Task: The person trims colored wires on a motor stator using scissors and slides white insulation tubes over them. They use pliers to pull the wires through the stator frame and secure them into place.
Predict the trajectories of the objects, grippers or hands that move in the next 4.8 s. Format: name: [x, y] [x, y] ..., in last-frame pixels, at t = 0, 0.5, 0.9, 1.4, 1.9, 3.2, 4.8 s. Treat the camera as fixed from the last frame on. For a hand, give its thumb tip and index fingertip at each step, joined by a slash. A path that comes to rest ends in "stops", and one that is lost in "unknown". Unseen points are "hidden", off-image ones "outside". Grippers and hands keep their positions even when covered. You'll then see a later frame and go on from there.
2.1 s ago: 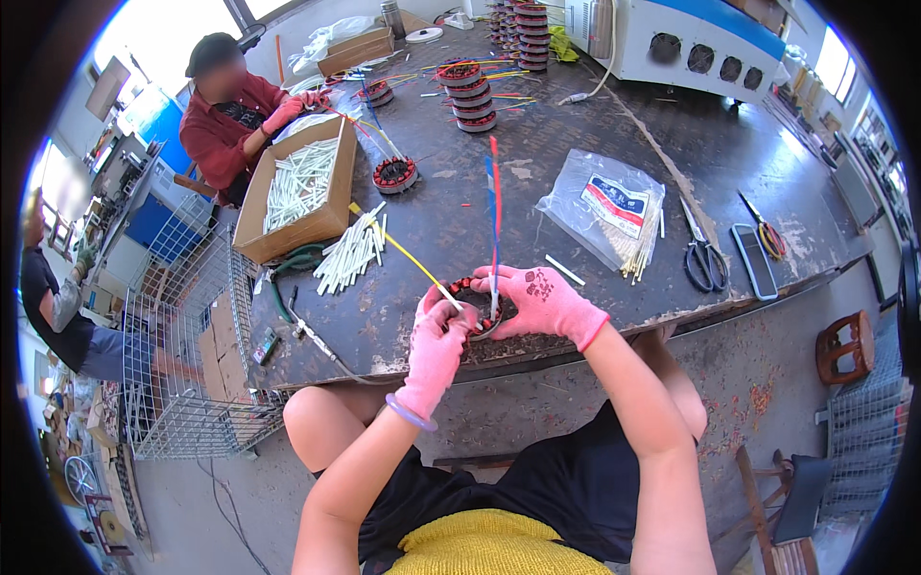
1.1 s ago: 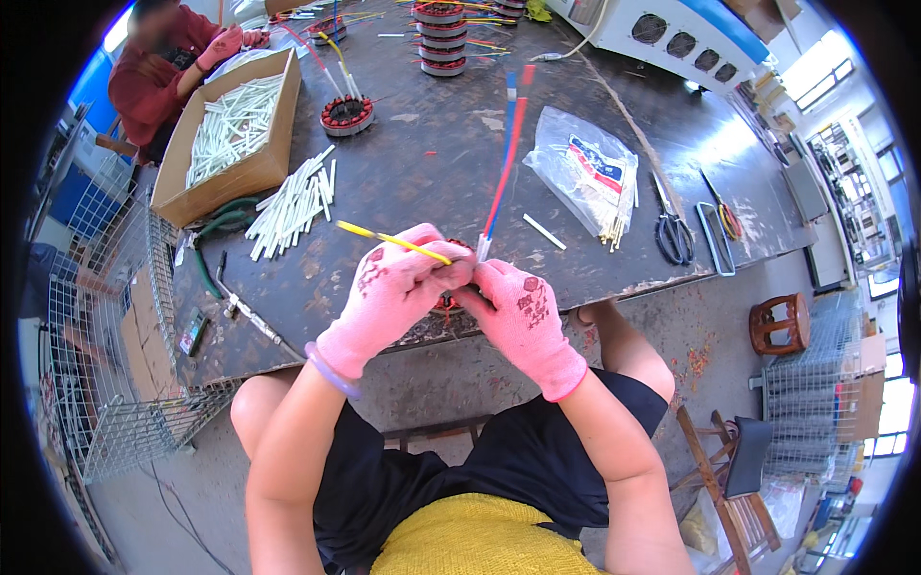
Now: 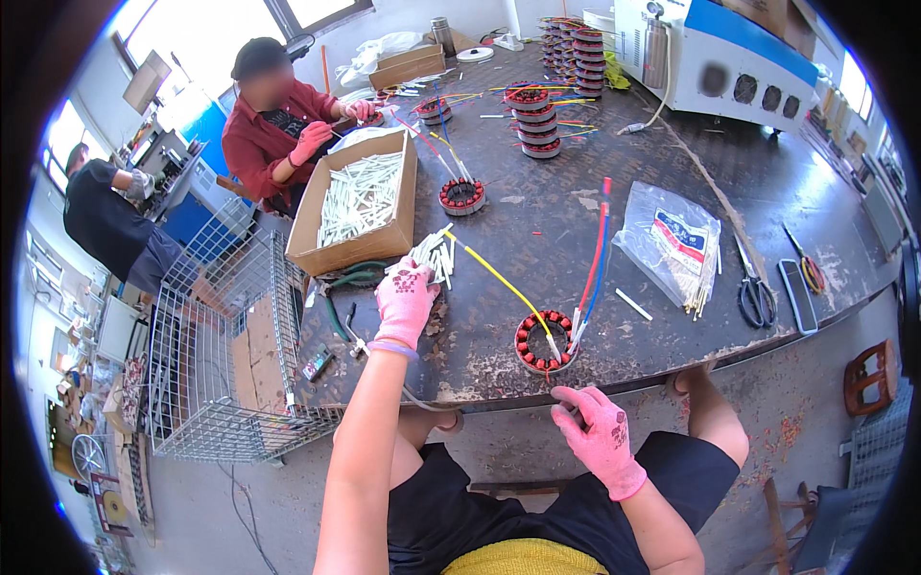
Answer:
white insulation tube: hidden [472, 371] [566, 417] [558, 413] [556, 408] [595, 405] [546, 375]
left hand: [435, 290]/[426, 280] [462, 359]/[469, 347] [522, 382]/[528, 356] [527, 368]/[546, 351] [531, 377]/[547, 359] [549, 375]/[556, 349] [535, 378]/[536, 341]
right hand: [558, 414]/[558, 393] [513, 412]/[505, 392] [562, 435]/[559, 432] [563, 430]/[561, 428] [563, 425]/[557, 424] [612, 407]/[592, 418] [562, 379]/[573, 355]

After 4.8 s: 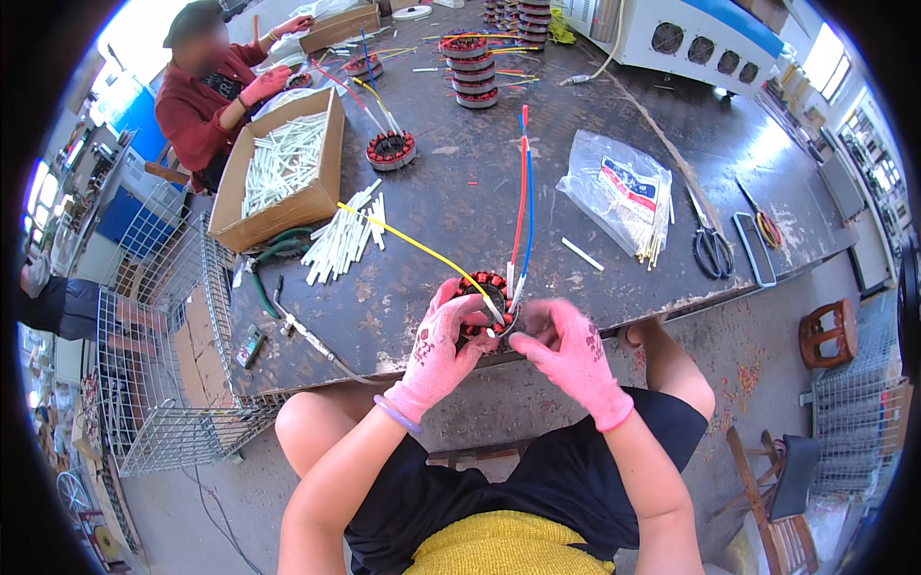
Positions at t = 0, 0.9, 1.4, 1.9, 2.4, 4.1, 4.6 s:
motor stator with red coils and colored wires: [485, 306] [460, 313] [464, 310] [466, 315] [465, 314] [475, 310] [463, 310]
left hand: [479, 337]/[476, 297] [450, 336]/[448, 275] [451, 324]/[430, 273] [468, 358]/[459, 330] [468, 357]/[460, 332] [455, 348]/[473, 318] [435, 354]/[450, 335]
right hand: [508, 336]/[517, 310] [450, 351]/[480, 292] [475, 314]/[462, 305] [472, 321]/[465, 314] [479, 334]/[476, 326] [481, 332]/[475, 308] [478, 345]/[472, 329]

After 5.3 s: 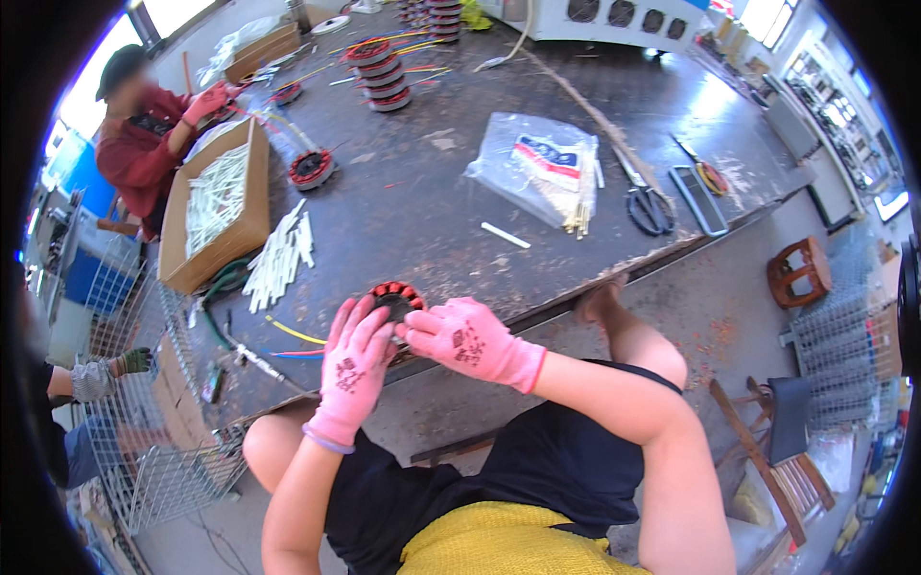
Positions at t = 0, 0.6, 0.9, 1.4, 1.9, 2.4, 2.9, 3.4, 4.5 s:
motor stator with red coils and colored wires: [393, 315] [406, 315] stops
white zip tie: hidden [588, 220] [587, 233] [588, 260] [573, 294] [571, 321] [465, 375] [449, 386] [426, 340]
left hand: [390, 349]/[393, 325] [400, 344]/[402, 329] [402, 344]/[403, 328] [401, 342]/[402, 326] [401, 341]/[402, 328] [403, 338]/[404, 327] [412, 342]/[410, 326] [411, 341]/[411, 326] [416, 342]/[423, 322]
right hand: [422, 348]/[409, 331] [588, 255]/[585, 248] [581, 284]/[582, 262] [581, 299]/[578, 284] [606, 311]/[605, 289] [607, 334]/[610, 313] [500, 426]/[487, 415] [472, 437]/[461, 420] [427, 354]/[423, 365]

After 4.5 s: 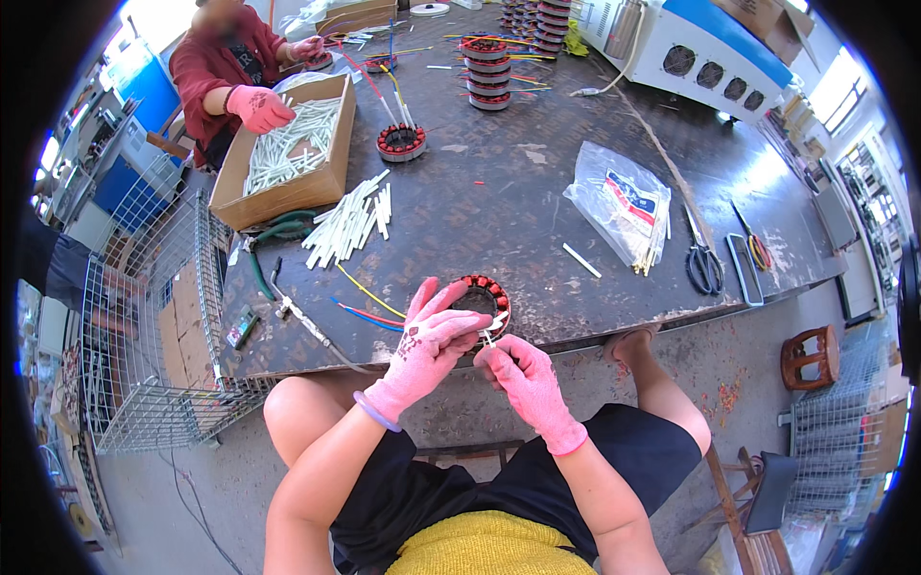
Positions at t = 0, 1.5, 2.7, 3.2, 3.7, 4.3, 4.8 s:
white zip tie: [486, 339] [488, 345] [487, 282] [487, 293] [480, 299] [485, 300] [505, 292]
white zip tie: hidden hidden hidden hidden [643, 268] [643, 278] [638, 306]
right hand: [488, 353]/[477, 363] [490, 332]/[489, 318] [485, 286]/[481, 285] [646, 282]/[648, 273] [644, 296]/[642, 283] [619, 331]/[637, 295] [622, 341]/[624, 328]

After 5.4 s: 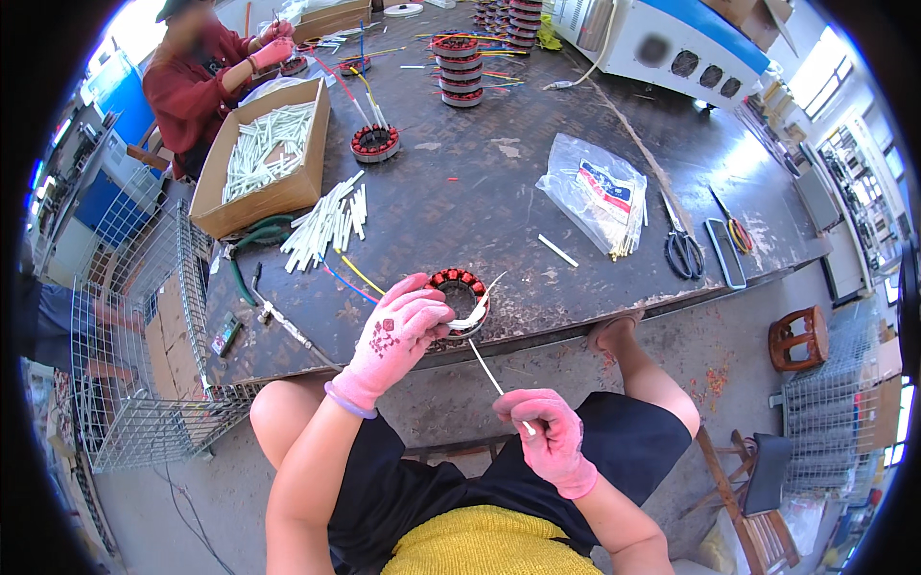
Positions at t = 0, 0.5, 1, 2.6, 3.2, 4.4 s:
white zip tie: [497, 385] [488, 388] [486, 390] [461, 326] [471, 336] [475, 337]
left hand: [445, 331]/[448, 317] [451, 331]/[454, 320] [450, 331]/[453, 318] [451, 330]/[448, 315] [453, 335]/[465, 319] [456, 334]/[469, 322]
right hand: [517, 419]/[514, 414] [508, 421]/[504, 418] [503, 419]/[495, 420] [467, 374]/[465, 358] [473, 345]/[464, 353] [467, 327]/[458, 344]

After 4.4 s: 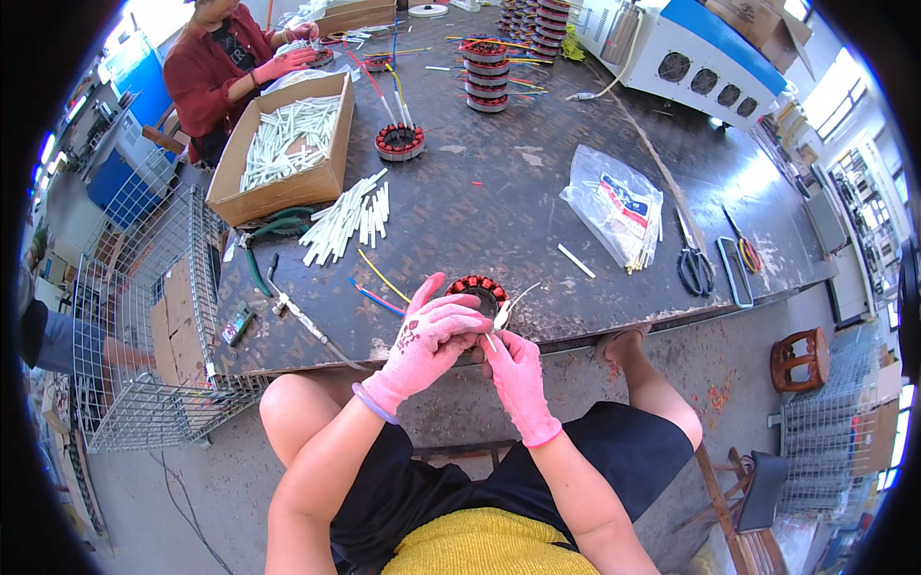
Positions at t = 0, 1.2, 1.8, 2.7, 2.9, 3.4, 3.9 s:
white zip tie: [518, 299] [505, 308] [491, 281] [490, 309] stops
white zip tie: [491, 341] [508, 361] [478, 268] [474, 300] [474, 298] [482, 304] [482, 333]
white zip tie: hidden hidden hidden [624, 274] [622, 279] [623, 289] [601, 348]
left hand: [472, 337]/[486, 326] [471, 330]/[485, 309] [465, 339]/[471, 324] [469, 347]/[472, 324] [469, 348]/[472, 323] [471, 349]/[474, 324] [469, 359]/[475, 331]
right hand: [482, 331]/[473, 347] [489, 351]/[487, 349] [502, 285]/[495, 280] [621, 308]/[625, 287] [607, 325]/[618, 294] [605, 337]/[615, 300] [606, 365]/[613, 360]

